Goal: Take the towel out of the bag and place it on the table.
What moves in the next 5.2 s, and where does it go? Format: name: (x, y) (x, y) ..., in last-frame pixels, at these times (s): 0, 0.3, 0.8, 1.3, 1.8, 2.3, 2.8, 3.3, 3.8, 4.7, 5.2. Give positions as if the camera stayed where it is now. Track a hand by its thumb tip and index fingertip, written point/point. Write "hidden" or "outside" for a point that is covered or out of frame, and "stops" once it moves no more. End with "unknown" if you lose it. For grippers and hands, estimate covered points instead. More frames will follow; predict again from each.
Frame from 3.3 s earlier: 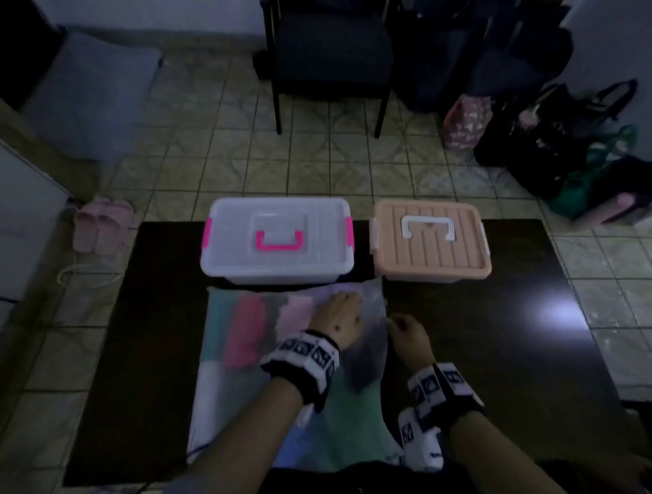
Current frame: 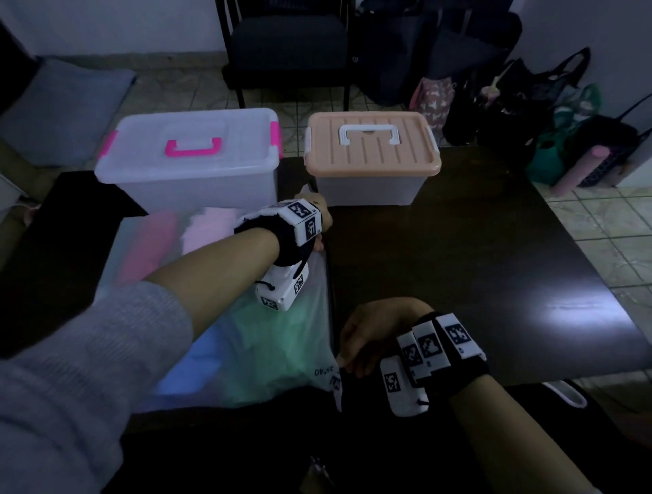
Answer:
translucent zip bag: (224, 311) (225, 314) (221, 310) (204, 311) (232, 310) (287, 311) (278, 311) (284, 304) (283, 303) (279, 308) (278, 306)
brown rolled towel: (302, 258) (302, 258) (302, 258) (302, 258) (302, 258) (302, 258) (375, 272) (490, 229) (522, 224) (537, 236) (537, 236)
right hand: (339, 361)/(340, 360) (345, 396)/(345, 396) (339, 267)/(329, 287) (316, 267)/(310, 276) (369, 268)/(366, 276) (418, 246)/(425, 248) (347, 268)/(360, 244) (470, 252)/(494, 241) (498, 234)/(535, 223) (355, 241)/(363, 248) (356, 219)/(350, 236)

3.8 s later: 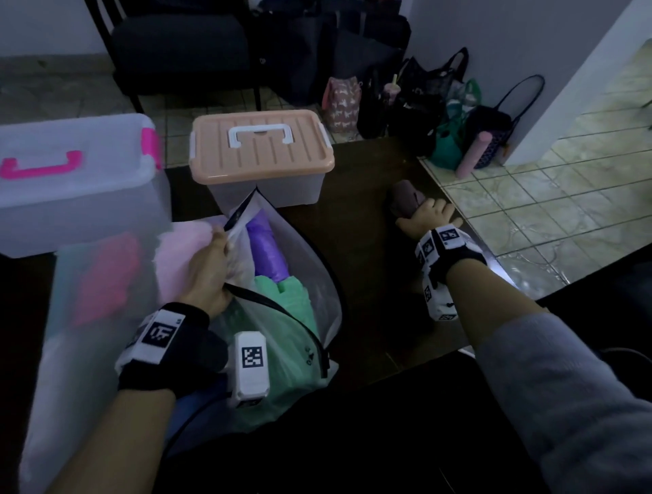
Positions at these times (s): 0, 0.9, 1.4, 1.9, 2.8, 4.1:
translucent zip bag: (173, 331) (169, 337) (168, 334) (168, 335) (167, 335) (167, 343)
brown rolled towel: (413, 209) (416, 222) stops
purple rolled towel: (266, 247) (257, 248) (256, 250) (265, 244) (345, 215) (359, 235)
left hand: (223, 225)/(236, 246) (222, 223)/(236, 242) (219, 225)/(237, 242) (220, 224)/(242, 239) (223, 230)/(242, 240) (207, 245)/(238, 254)
right hand: (398, 221)/(428, 206) (255, 248)/(269, 254) (251, 224)/(252, 243) (257, 213)/(273, 231) (350, 222)/(374, 211) (258, 304)/(285, 296)

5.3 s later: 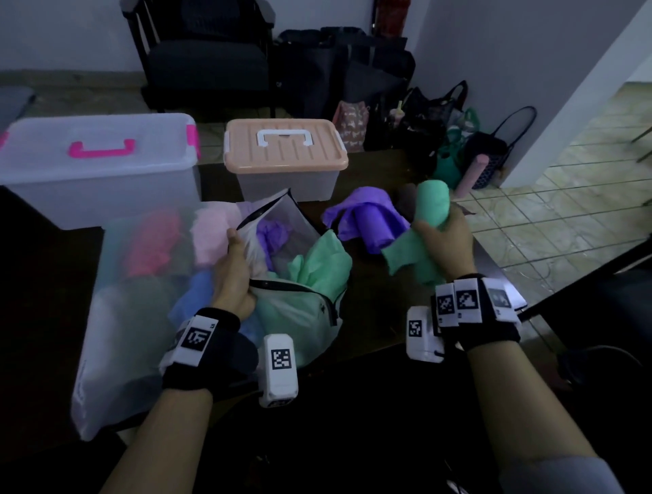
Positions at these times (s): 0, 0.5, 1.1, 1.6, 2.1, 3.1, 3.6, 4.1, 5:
mint green rolled towel: (426, 229) (456, 270) (465, 276) stops
mint green rolled towel: (324, 265) (324, 265) (324, 265) (322, 263) (373, 207) (418, 261) (415, 275) stops
mint green rolled towel: hidden hidden hidden (286, 304) (286, 304) (286, 304) (272, 309) (269, 316) (273, 310)
left hand: (233, 226)/(260, 233) (235, 227)/(260, 235) (240, 231)/(262, 239) (239, 232)/(251, 241) (239, 233)/(252, 238) (232, 221)/(244, 241) (218, 222)/(230, 246) (212, 223)/(227, 245) (209, 222)/(227, 243)
right hand: (416, 221)/(436, 209) (452, 267)/(463, 251) (385, 217)/(397, 223) (298, 275)/(339, 265) (363, 210)/(396, 179) (399, 264)/(423, 237) (269, 283)/(292, 298) (252, 284)/(271, 279) (256, 277)/(275, 279)

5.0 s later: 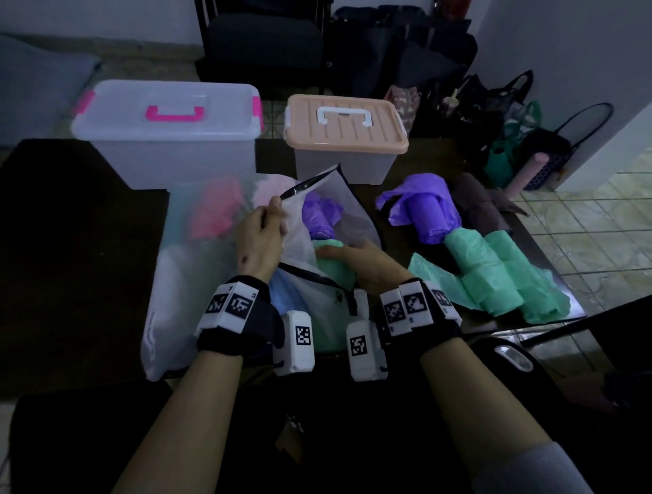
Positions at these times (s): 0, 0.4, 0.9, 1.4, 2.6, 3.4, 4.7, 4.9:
mint green rolled towel: (332, 285) (380, 215) (448, 265) (457, 261) (453, 268) stops
purple rolled towel: (321, 217) (321, 217) (321, 217) (321, 217) (321, 231) (435, 171) (399, 200) (399, 199)
right hand: (311, 252)/(325, 257) (399, 180)/(390, 177) (425, 242)/(449, 231) (414, 256)/(432, 226) (308, 227)/(318, 230) (453, 170)/(445, 172) (396, 215)/(405, 187) (396, 215)/(407, 186)

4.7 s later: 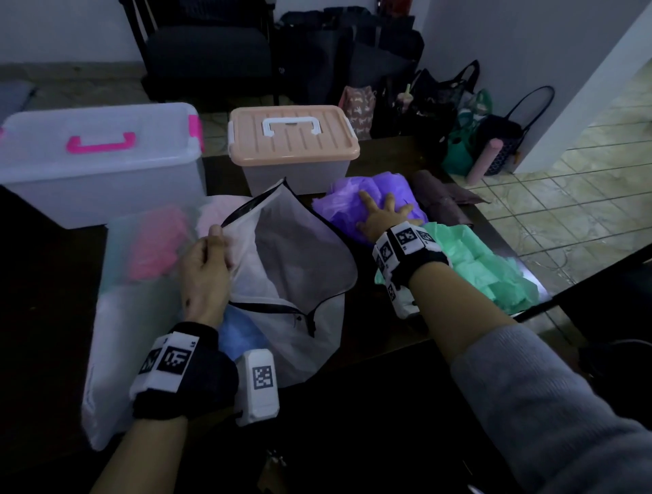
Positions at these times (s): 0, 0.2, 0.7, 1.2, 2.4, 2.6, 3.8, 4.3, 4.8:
translucent zip bag: (209, 306) (209, 305) (210, 305) (211, 304) (234, 290) (235, 289) (272, 244) (243, 236) (227, 268)
left hand: (214, 223)/(233, 244) (213, 223)/(234, 242) (213, 223)/(233, 245) (213, 223)/(233, 245) (117, 294)/(96, 307) (107, 281)/(106, 301) (189, 76)/(207, 107) (103, 34)/(120, 59) (73, 131)/(110, 122)
right hand: (357, 222)/(363, 191) (356, 222)/(364, 191) (365, 218)/(368, 187) (372, 215)/(382, 187) (376, 249)/(380, 216) (375, 249)/(380, 216) (379, 247)/(380, 215) (377, 248)/(380, 215) (374, 250)/(379, 216)

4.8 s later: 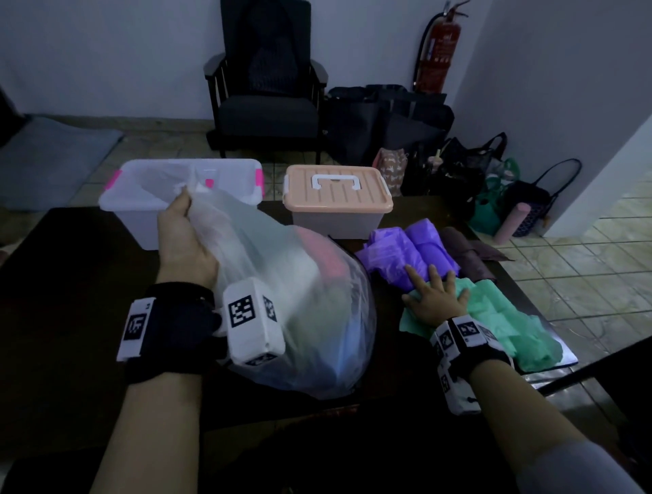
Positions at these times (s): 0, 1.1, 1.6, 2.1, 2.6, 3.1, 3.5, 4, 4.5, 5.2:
translucent zip bag: (285, 290) (230, 322) (206, 326) (197, 331) (197, 327) (199, 327) (194, 327) (195, 325) (197, 323) (193, 331)
olive green rolled towel: hidden hidden (318, 276) (318, 276) (313, 271) (330, 277) (406, 228) (377, 248) (379, 249) (382, 268)
left hand: (195, 182)/(217, 176) (255, 204)/(240, 220) (296, 281)/(310, 278) (289, 254)/(281, 272) (269, 256)/(269, 272) (270, 256)/(270, 276) (270, 257)/(271, 275) (270, 258)/(270, 277) (274, 258)/(273, 276) (291, 267)/(284, 280)
right hand: (401, 294)/(407, 264) (407, 274)/(405, 259) (355, 316)/(336, 311) (328, 275)/(333, 270) (294, 274)/(320, 276) (331, 263)/(326, 274) (411, 223)/(412, 229) (377, 270)/(387, 239) (368, 270)/(388, 248) (337, 352)/(329, 316)

